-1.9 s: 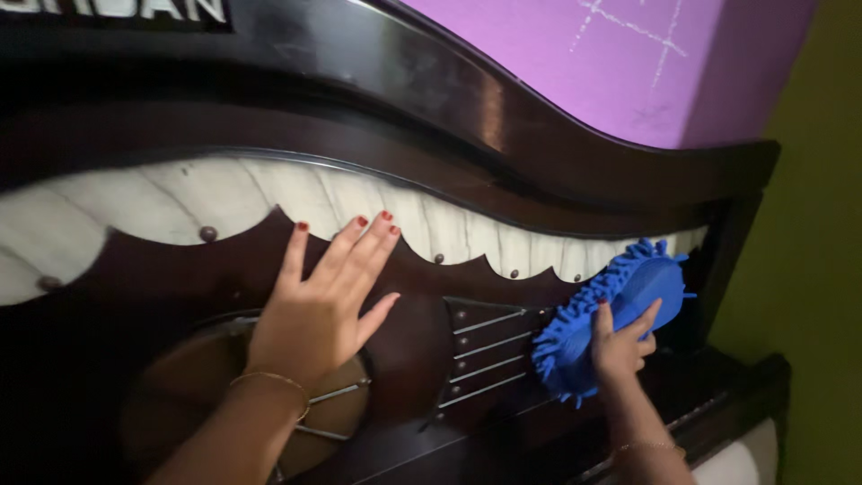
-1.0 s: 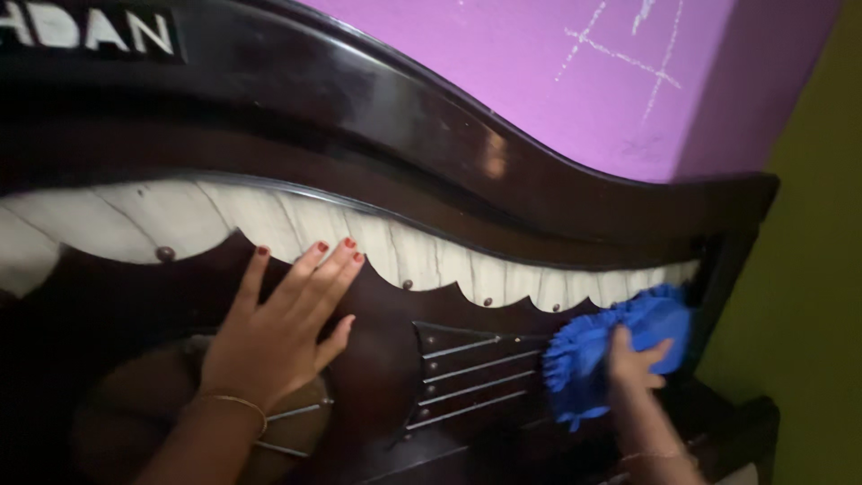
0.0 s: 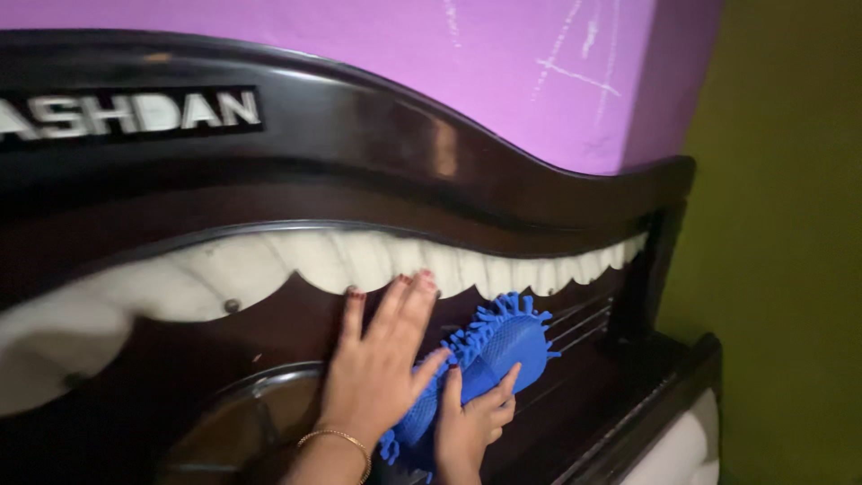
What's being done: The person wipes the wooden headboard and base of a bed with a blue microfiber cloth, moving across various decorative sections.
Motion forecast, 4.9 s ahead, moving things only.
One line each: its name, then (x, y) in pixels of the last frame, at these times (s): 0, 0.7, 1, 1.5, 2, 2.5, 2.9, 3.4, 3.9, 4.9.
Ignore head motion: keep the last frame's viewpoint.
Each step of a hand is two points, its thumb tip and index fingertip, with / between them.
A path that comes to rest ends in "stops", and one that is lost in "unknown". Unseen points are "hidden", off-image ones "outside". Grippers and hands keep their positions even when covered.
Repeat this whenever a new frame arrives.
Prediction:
blue microfiber sponge: (471, 377) (611, 348) (583, 368) (629, 304) (575, 396) (602, 393) (648, 366) (693, 334) (688, 252) (586, 311)
left hand: (446, 354)/(426, 283) (525, 352)/(542, 297) (523, 351)/(539, 300) (529, 350)/(543, 294) (521, 346)/(534, 291) (523, 350)/(535, 293) (521, 350)/(536, 294) (529, 350)/(541, 292) (518, 350)/(532, 294) (513, 351)/(539, 301)
right hand: (453, 373)/(522, 370) (610, 329)/(657, 334) (596, 347)/(630, 373) (632, 289)/(678, 288) (562, 358)/(635, 370) (564, 417)/(574, 376) (609, 406)/(621, 346) (664, 339)/(707, 307) (665, 262)/(720, 235) (562, 334)/(575, 321)

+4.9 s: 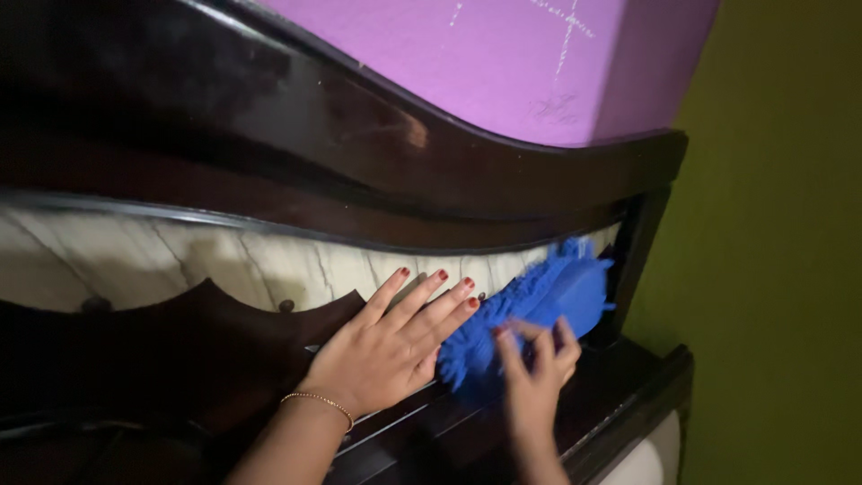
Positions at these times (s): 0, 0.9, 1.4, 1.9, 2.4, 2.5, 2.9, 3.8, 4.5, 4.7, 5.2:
blue microfiber sponge: (528, 313) (429, 312) (319, 437) (337, 225) (315, 418) (336, 447) (314, 233) outside outside (379, 475) outside
left hand: (437, 351)/(471, 298) (351, 334)/(349, 262) outside/(172, 439) (132, 402)/(106, 334) (26, 387)/outside (29, 390)/outside (41, 363)/outside outside/(105, 377) outside/(105, 387) outside/(125, 379) (148, 476)/(106, 357)
right hand: (499, 335)/(515, 323) (359, 394)/(407, 341) outside/(314, 447) (324, 318)/(323, 242) outside/(300, 427) outside/(295, 454) (276, 310)/(309, 220) outside outside outside outside

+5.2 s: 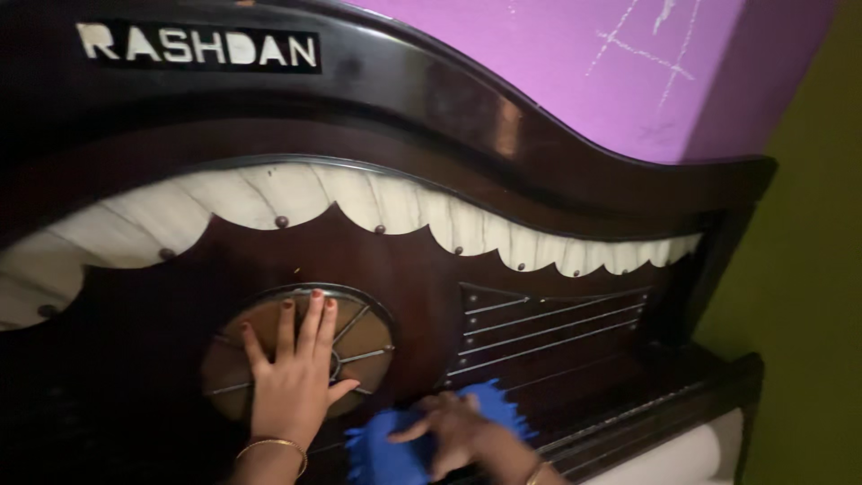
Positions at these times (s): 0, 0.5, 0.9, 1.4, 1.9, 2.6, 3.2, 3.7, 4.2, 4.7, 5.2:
blue microfiber sponge: (436, 436) (461, 423) (567, 392) (622, 369) (683, 324) (594, 402) (556, 412) (724, 377) (743, 366) (706, 318) (571, 322)
left hand: (354, 387)/(330, 297) (408, 422)/(399, 361) (446, 440)/(418, 391) (465, 429)/(435, 384) (485, 432)/(477, 406) (473, 428)/(472, 407) (484, 432)/(479, 409) (604, 407)/(599, 397) (633, 398)/(626, 383) (639, 390)/(635, 373) (589, 357)/(586, 337)
right hand: outside/(393, 445) (464, 474)/(430, 433) (592, 430)/(552, 392) (652, 389)/(601, 363) (703, 312)/(682, 294) (593, 429)/(577, 362) (561, 438)/(554, 379) (688, 387)/(693, 343) (732, 343)/(763, 349) (694, 320)/(762, 313) (596, 330)/(631, 298)

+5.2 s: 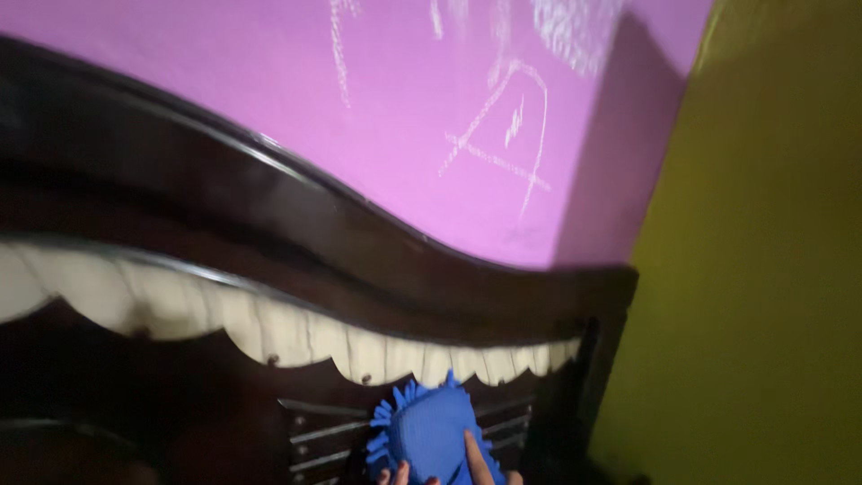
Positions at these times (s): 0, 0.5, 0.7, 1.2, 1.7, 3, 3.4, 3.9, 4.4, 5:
blue microfiber sponge: (434, 438) (385, 376) (362, 366) (480, 377) (586, 367) (282, 296) (180, 179) (378, 304) (385, 286) (504, 316)
left hand: (447, 483)/(444, 458) (333, 365)/(324, 307) (299, 360)/(285, 291) (415, 386)/(426, 340) (445, 373)/(455, 348) (220, 353)/(189, 307) (79, 272)/(25, 161) (178, 287)/(155, 175) (336, 257)/(334, 177) (438, 294)/(451, 228)
right hand: (459, 448)/(493, 410) (399, 399)/(404, 363) (390, 398)/(387, 363) (459, 376)/(475, 351) (570, 371)/(592, 363) (254, 349)/(304, 280) (156, 243)/(205, 106) (351, 324)/(422, 258) (353, 297)/(446, 251) (478, 319)/(559, 289)

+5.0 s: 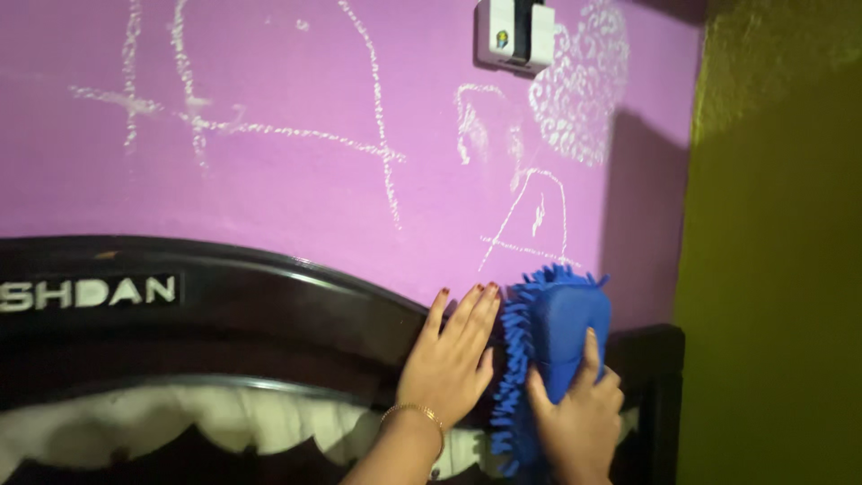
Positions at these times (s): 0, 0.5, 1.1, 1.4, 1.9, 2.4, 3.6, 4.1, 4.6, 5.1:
blue microfiber sponge: (552, 364) (687, 353) (665, 362) (641, 374) (598, 384) (528, 393) (103, 282) (60, 464) outside outside
left hand: (491, 353)/(491, 295) (527, 343)/(518, 295) (518, 339)/(516, 288) (510, 339)/(511, 287) (501, 333)/(496, 284) (481, 338)/(505, 291) outside outside outside outside
right hand: (530, 371)/(595, 331) (675, 351)/(740, 346) (656, 347)/(721, 346) (625, 362)/(693, 357) (577, 385)/(652, 374) (497, 409)/(576, 368) (81, 381)/(106, 246) outside/(15, 458) outside outside

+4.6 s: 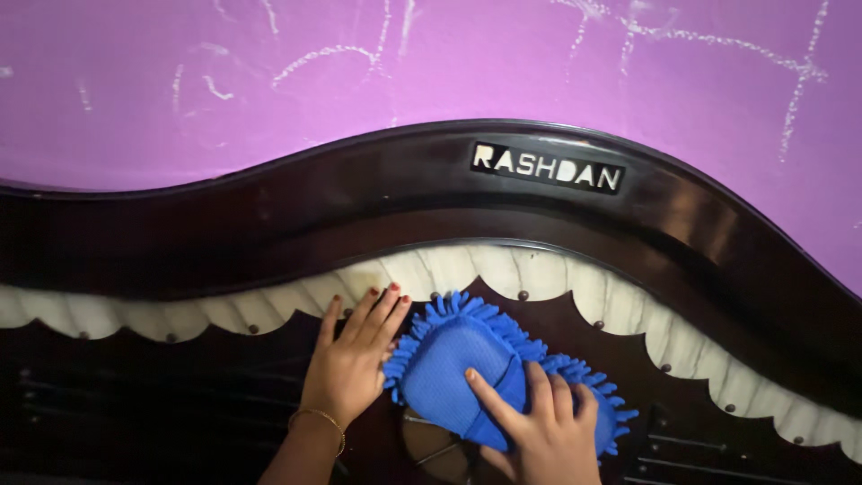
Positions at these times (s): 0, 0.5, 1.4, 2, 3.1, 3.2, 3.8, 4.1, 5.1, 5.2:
blue microfiber sponge: (498, 384) (513, 336) outside (564, 358) (469, 454) (497, 441) (498, 370) (459, 399) (501, 328) (516, 319)
left hand: (393, 348)/(402, 298) (375, 367)/(363, 322) (371, 435)/(352, 394) (370, 436)/(347, 396) (374, 410)/(361, 375) (376, 408)/(360, 375) (378, 407)/(360, 371) (379, 412)/(368, 369) (379, 366)/(367, 335) (372, 342)/(358, 308)
right hand: (486, 448)/(469, 374) (489, 389)/(482, 323) outside (533, 415)/(589, 362) outside/(454, 452) outside/(488, 447) (467, 392)/(507, 352) (441, 452)/(461, 397) (488, 359)/(512, 296) (509, 357)/(527, 294)

